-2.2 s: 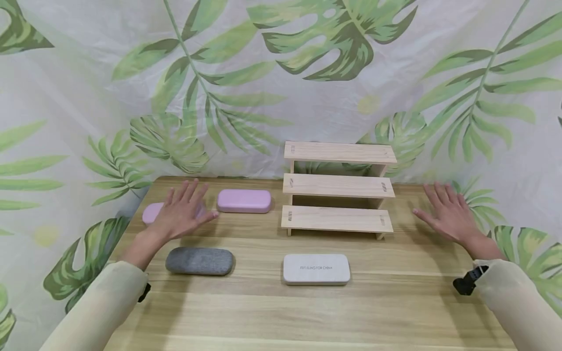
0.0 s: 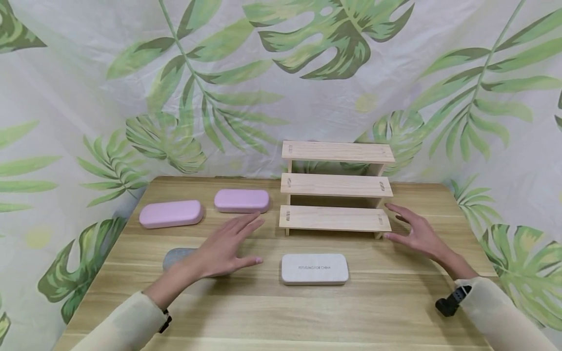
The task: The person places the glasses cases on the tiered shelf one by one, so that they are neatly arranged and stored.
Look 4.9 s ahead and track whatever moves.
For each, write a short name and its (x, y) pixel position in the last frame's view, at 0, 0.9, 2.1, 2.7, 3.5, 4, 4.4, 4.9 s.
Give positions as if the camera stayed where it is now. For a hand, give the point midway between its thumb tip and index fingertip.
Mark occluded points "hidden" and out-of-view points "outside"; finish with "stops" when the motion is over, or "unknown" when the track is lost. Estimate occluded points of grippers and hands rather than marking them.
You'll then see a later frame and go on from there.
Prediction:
left hand: (253, 238) (275, 252) (299, 262) (302, 268) (302, 268) (301, 266) (300, 265) (299, 258)

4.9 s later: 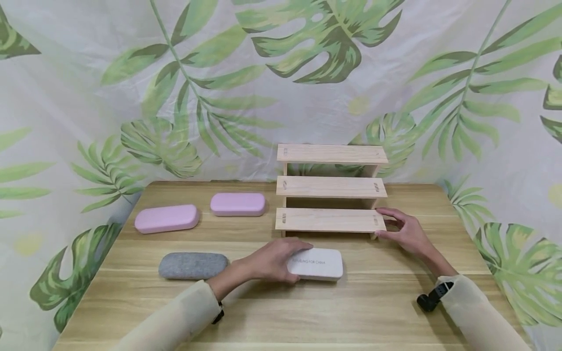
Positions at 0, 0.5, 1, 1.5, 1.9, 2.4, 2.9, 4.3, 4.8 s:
white glasses case: (312, 263) (313, 252) (312, 238) (314, 225) (318, 210) (322, 196) (328, 178) (345, 153) (346, 150)
left hand: (295, 260) (295, 251) (294, 237) (295, 224) (299, 211) (302, 197) (308, 180) (325, 155) (327, 151)

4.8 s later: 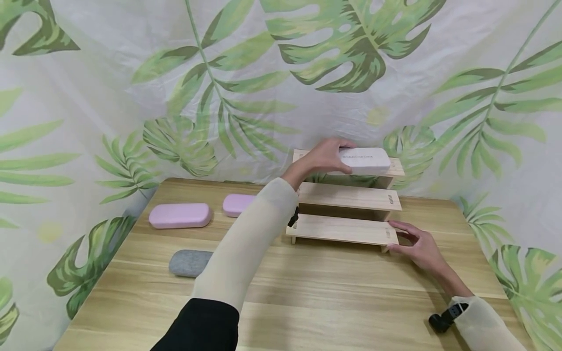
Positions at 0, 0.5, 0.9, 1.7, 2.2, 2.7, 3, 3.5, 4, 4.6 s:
white glasses case: (363, 160) (368, 161) (372, 162) (378, 161) stops
left hand: (343, 160) (350, 160) (354, 160) (360, 160) (363, 160) (364, 160) (365, 160) (366, 159) (366, 158) (366, 154)

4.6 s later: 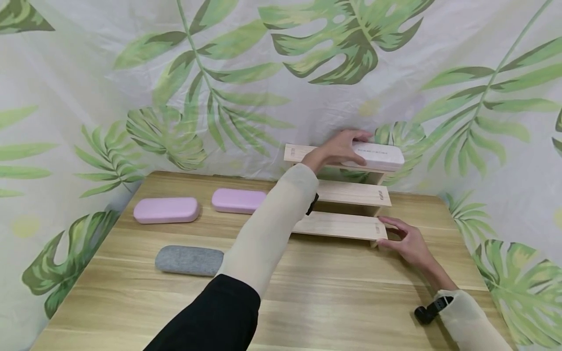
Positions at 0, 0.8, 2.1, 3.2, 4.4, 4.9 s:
left hand: (357, 150) (350, 149) (325, 158) (294, 190) (233, 219) (216, 230)

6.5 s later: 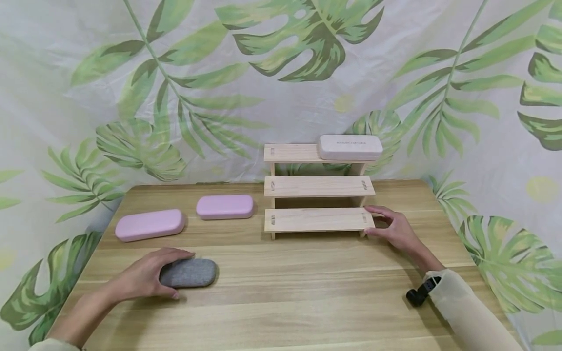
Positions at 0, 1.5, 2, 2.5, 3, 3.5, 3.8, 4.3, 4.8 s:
gray felt glasses case: (183, 273) (184, 273) (185, 271) (188, 265) (194, 253) (204, 242) (210, 233) (218, 222) (228, 211)
left hand: (180, 273) (180, 271) (180, 269) (183, 262) (187, 252) (196, 240) (201, 233) (209, 220) (218, 209)

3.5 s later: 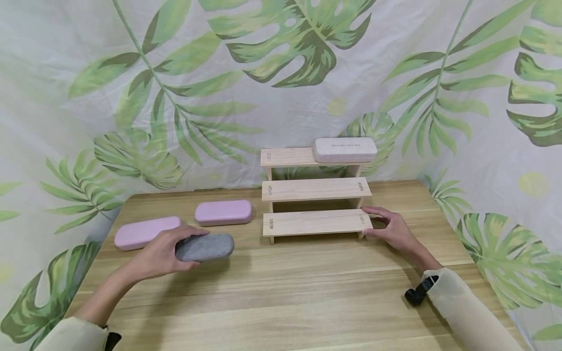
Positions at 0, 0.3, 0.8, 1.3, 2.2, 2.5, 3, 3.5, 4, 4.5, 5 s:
gray felt glasses case: (202, 248) (208, 239) (216, 227) (225, 215) (237, 195) (240, 189) (247, 175) (256, 164) (263, 160) (268, 157) (272, 155)
left hand: (195, 246) (200, 239) (208, 226) (216, 214) (227, 197) (230, 191) (236, 176) (245, 165) (252, 161) (257, 158) (261, 157)

